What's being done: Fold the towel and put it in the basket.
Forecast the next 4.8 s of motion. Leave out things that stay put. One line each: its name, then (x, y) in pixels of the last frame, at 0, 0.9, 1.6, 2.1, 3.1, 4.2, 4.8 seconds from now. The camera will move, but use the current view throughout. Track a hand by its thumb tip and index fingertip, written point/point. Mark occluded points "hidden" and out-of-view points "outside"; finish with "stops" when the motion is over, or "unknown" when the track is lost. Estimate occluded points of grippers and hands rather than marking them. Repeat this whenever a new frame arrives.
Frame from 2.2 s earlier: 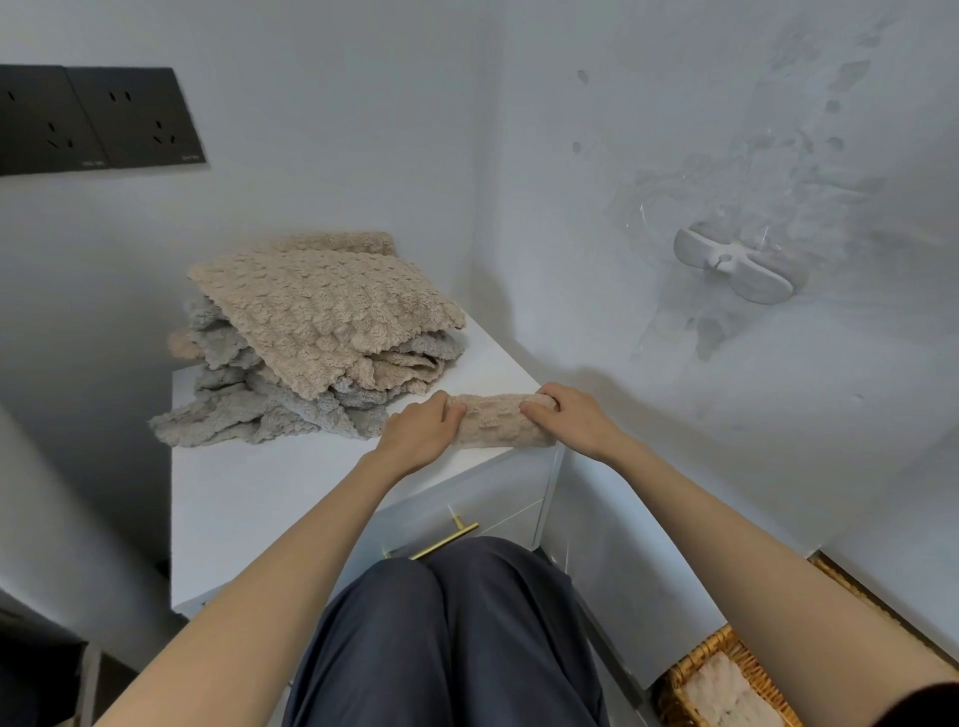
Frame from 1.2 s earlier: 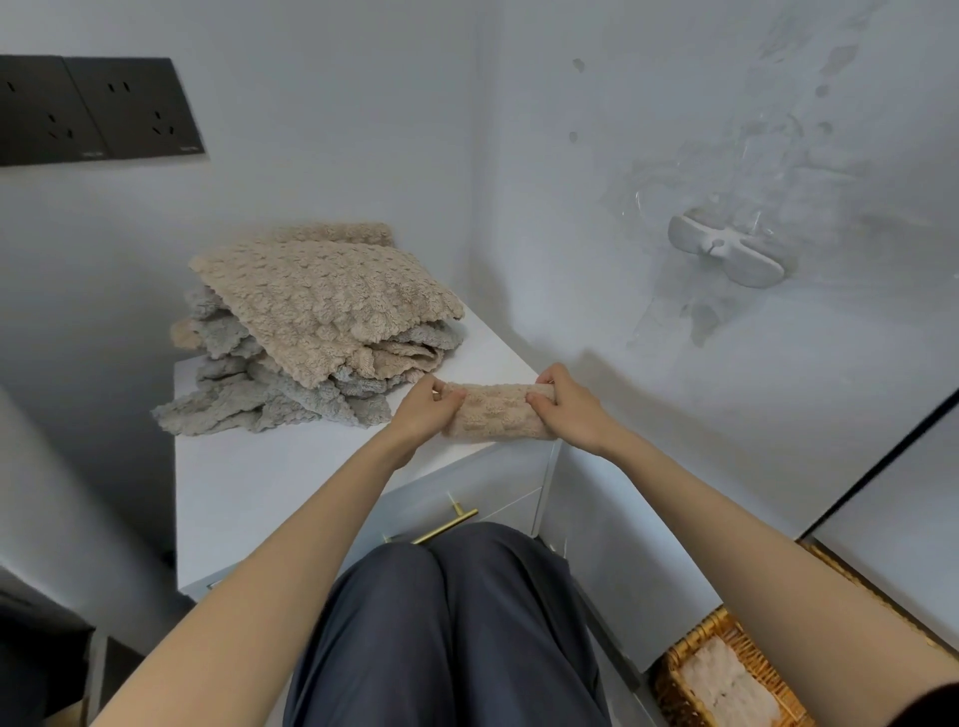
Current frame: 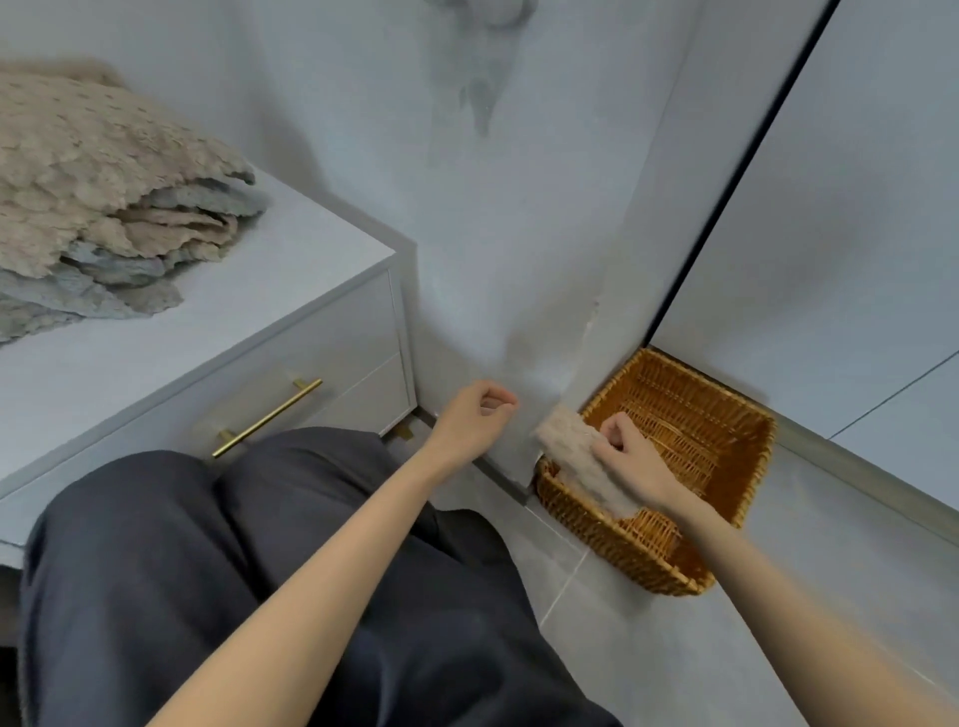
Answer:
beige textured towel: (586, 463) (636, 507) (630, 505) (613, 479) (613, 479) hidden hidden
beige textured towel: (82, 157) (82, 157) (82, 157) (82, 157) (82, 157) (31, 134) outside
left hand: (514, 401)/(516, 398) (524, 419)/(522, 404) (530, 422)/(531, 408) (504, 414)/(510, 389) (75, 297)/(87, 265) (20, 377)/(41, 353) outside
right hand: (590, 439)/(600, 442) (639, 514)/(653, 523) (632, 516)/(627, 511) (592, 470)/(579, 461) (217, 197)/(188, 192) outside outside

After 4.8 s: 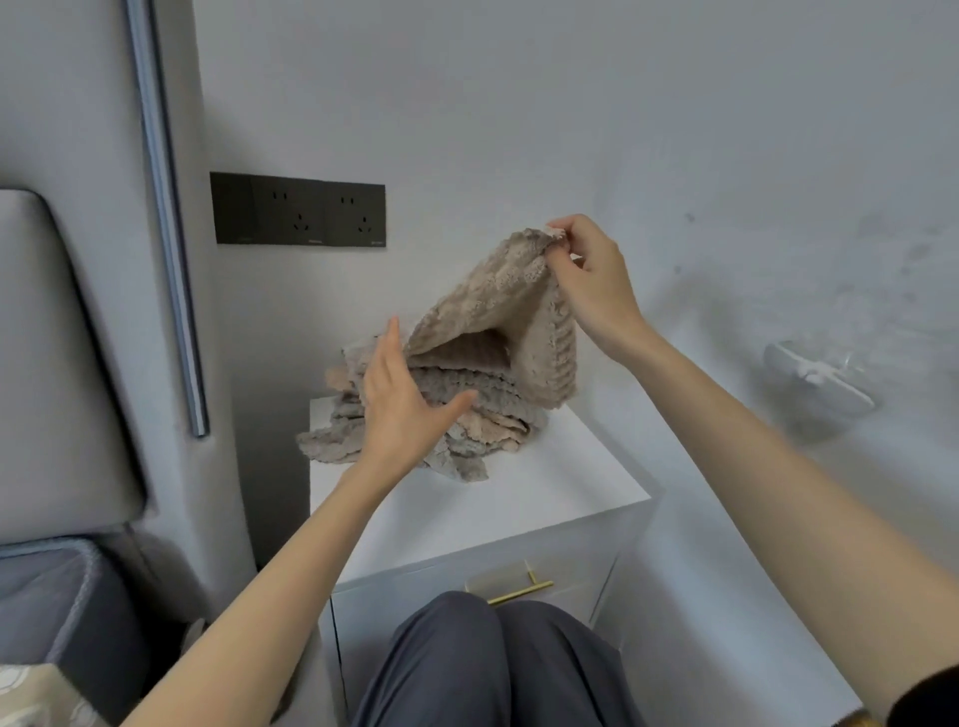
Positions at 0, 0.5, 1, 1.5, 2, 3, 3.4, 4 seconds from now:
beige textured towel: (509, 307) (547, 461) (469, 496) (448, 464) (442, 482) (445, 487) (447, 507) (447, 506)
left hand: (475, 386)/(391, 315) (433, 389)/(431, 400) (373, 393)/(360, 427) (343, 404)/(371, 403) (348, 503)/(358, 489) (357, 504)/(360, 498) (347, 545)/(361, 524) (422, 500)/(415, 464)
right hand: (550, 238)/(535, 240) (630, 303)/(621, 315) (583, 406)/(576, 407) (561, 392)/(542, 406) (531, 498)/(537, 492) (541, 507)/(551, 479) (551, 524)/(560, 477) (444, 497)/(437, 463)

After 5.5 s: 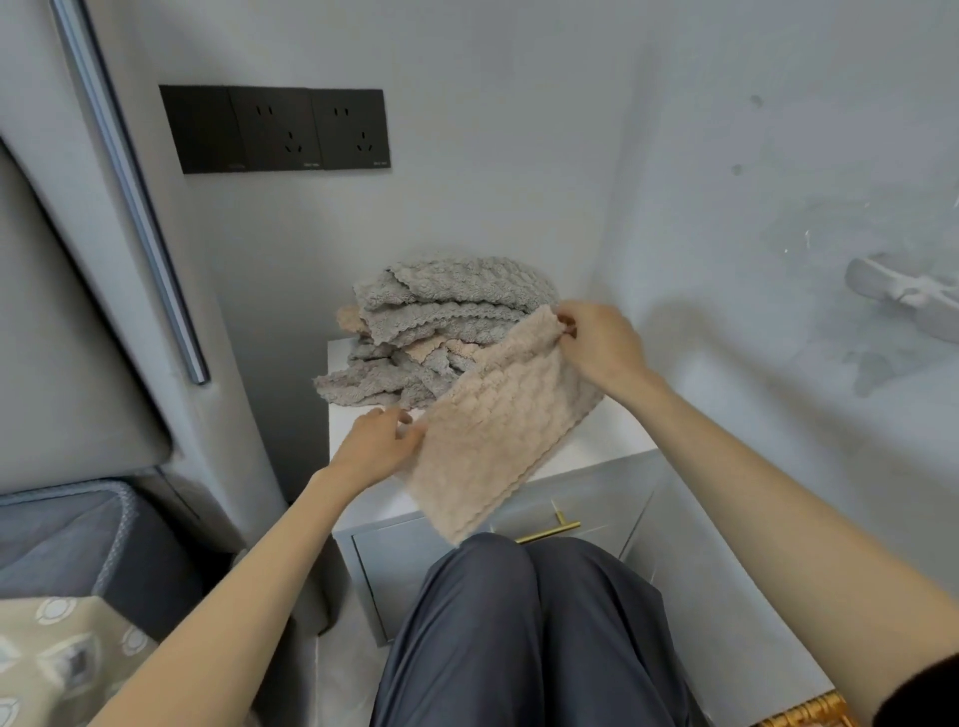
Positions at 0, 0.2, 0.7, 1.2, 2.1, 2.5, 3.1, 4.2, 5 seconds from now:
beige textured towel: (498, 420) (480, 392) (460, 386) (464, 387) (478, 394) (479, 396) (479, 395) (481, 410) (478, 424)
left hand: (422, 423)/(411, 424) (426, 442)/(404, 458) (436, 461)/(436, 447) (441, 506)/(442, 459) (434, 455)/(417, 480) (439, 452)/(416, 482) (436, 450)/(419, 480) (437, 465)/(431, 474) (439, 457)/(426, 483)
right hand: (577, 331)/(555, 329) (518, 283)/(496, 281) (479, 374)/(462, 364) (511, 485)/(497, 472) (528, 437)/(533, 439) (524, 438)/(539, 433) (491, 481)/(481, 451) (536, 461)/(532, 468) (517, 447)/(509, 428)

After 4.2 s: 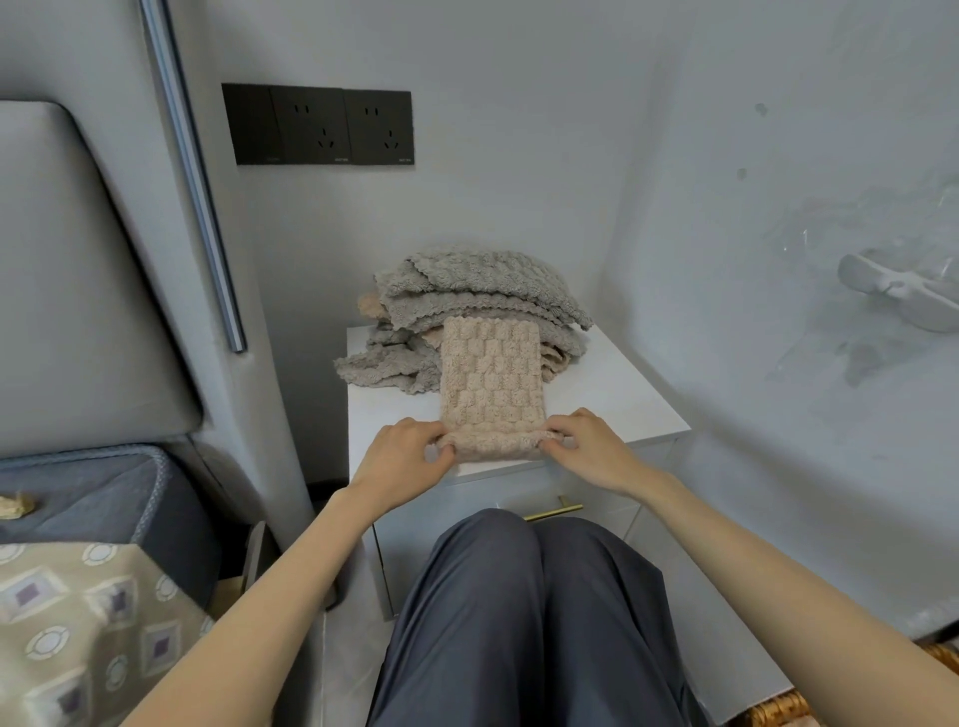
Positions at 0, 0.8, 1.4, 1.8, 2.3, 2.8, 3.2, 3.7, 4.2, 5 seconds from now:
beige textured towel: (491, 391) (488, 404) (491, 405) (492, 404) (496, 417) (490, 415) (491, 411) (491, 414) (491, 431) (494, 430)
left hand: (449, 440)/(442, 449) (450, 434)/(438, 457) (452, 428)/(445, 422) (463, 457)/(464, 431) (461, 417)/(434, 442) (459, 413)/(437, 440) (459, 418)/(436, 426) (460, 440)/(462, 413) (457, 428)/(442, 446) (455, 412)/(435, 430)
right hand: (541, 440)/(538, 448) (524, 426)/(517, 409) (525, 457)/(510, 418) (538, 450)/(522, 426) (535, 415)/(568, 434) (524, 408)/(520, 390) (495, 442)/(491, 405) (536, 443)/(513, 405) (532, 426)/(535, 435) (523, 411)/(544, 427)

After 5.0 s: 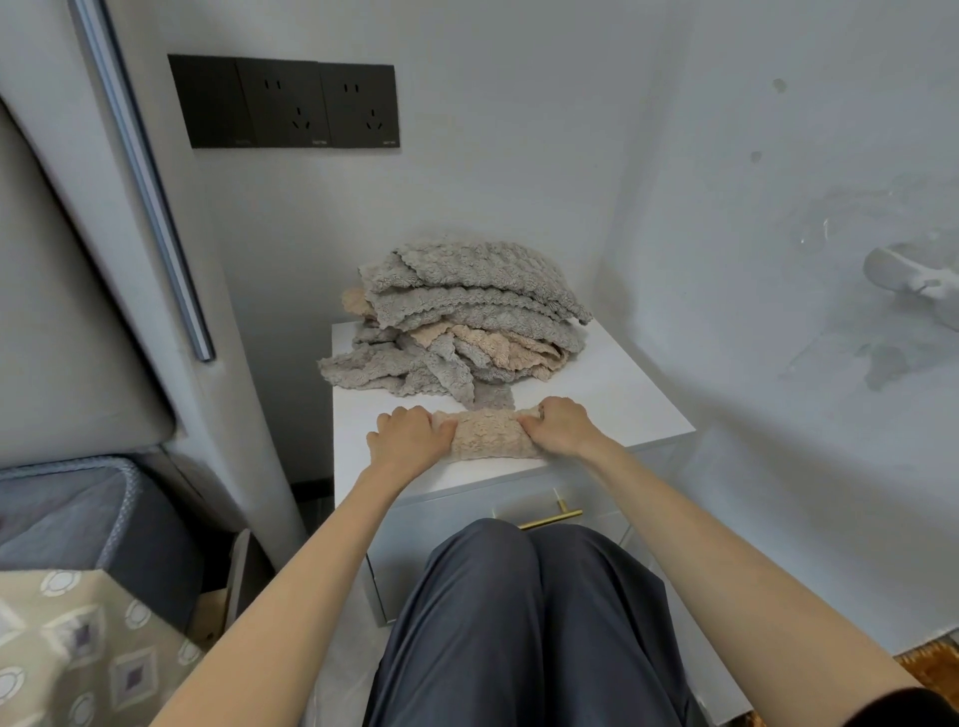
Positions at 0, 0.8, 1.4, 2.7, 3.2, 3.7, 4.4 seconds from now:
beige textured towel: (489, 435) (583, 458) (810, 656) outside outside outside outside
left hand: (447, 417)/(426, 435) (549, 418)/(528, 416) (757, 557)/(729, 542) (805, 653)/(805, 639) (809, 658)/(805, 640) (811, 658)/(803, 640) (807, 609)/(812, 591)
right hand: (520, 414)/(542, 431) (600, 432)/(602, 425) (774, 600)/(788, 603) outside outside outside outside/(853, 723)

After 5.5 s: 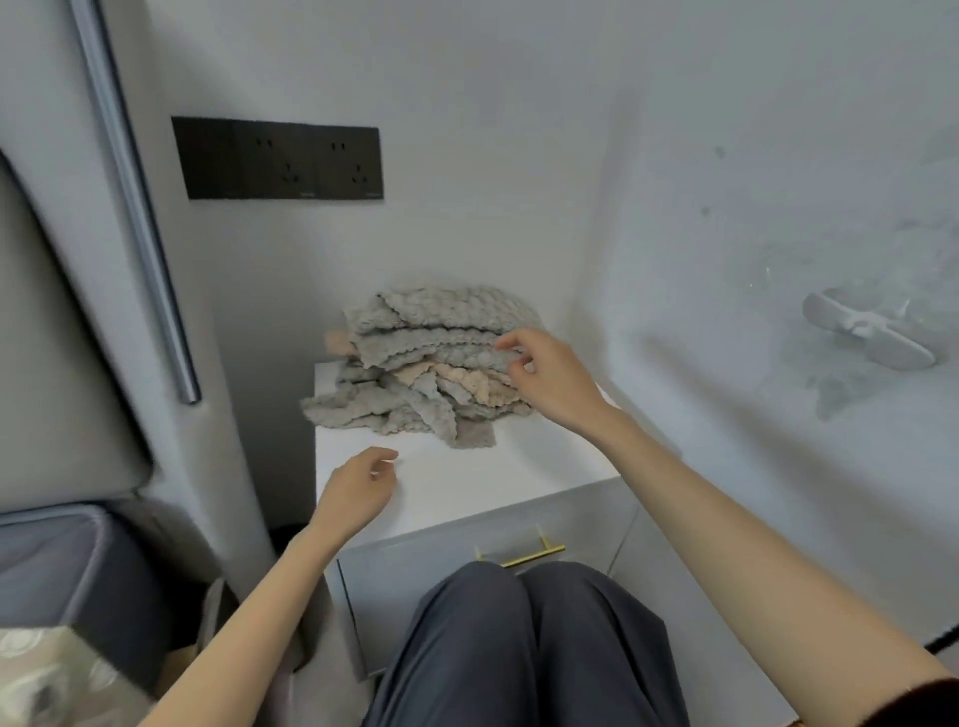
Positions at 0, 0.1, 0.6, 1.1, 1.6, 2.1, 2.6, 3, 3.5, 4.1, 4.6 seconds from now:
gray textured towel: (454, 309) (454, 309) (450, 310) (509, 294) (516, 428) (469, 511) (454, 504) (466, 432) (469, 451) (467, 466) (473, 469)
left hand: (388, 468)/(399, 452) (384, 473)/(397, 455) (391, 471)/(403, 449) (443, 389)/(393, 343) (458, 328)/(452, 356) (419, 404)/(403, 423) (369, 384)/(364, 399) (349, 328)/(334, 326) (364, 376)/(383, 370) (369, 524)/(394, 519) (385, 476)/(411, 497)
right hand: (514, 359)/(494, 347) (486, 345)/(470, 330) (444, 300)/(442, 300) (519, 205)/(516, 200) (509, 291)/(506, 293) (472, 506)/(471, 464) (488, 449)/(496, 456) (574, 342)/(568, 342) (551, 400)/(556, 387) (583, 481)/(566, 457) (567, 457)/(591, 439)

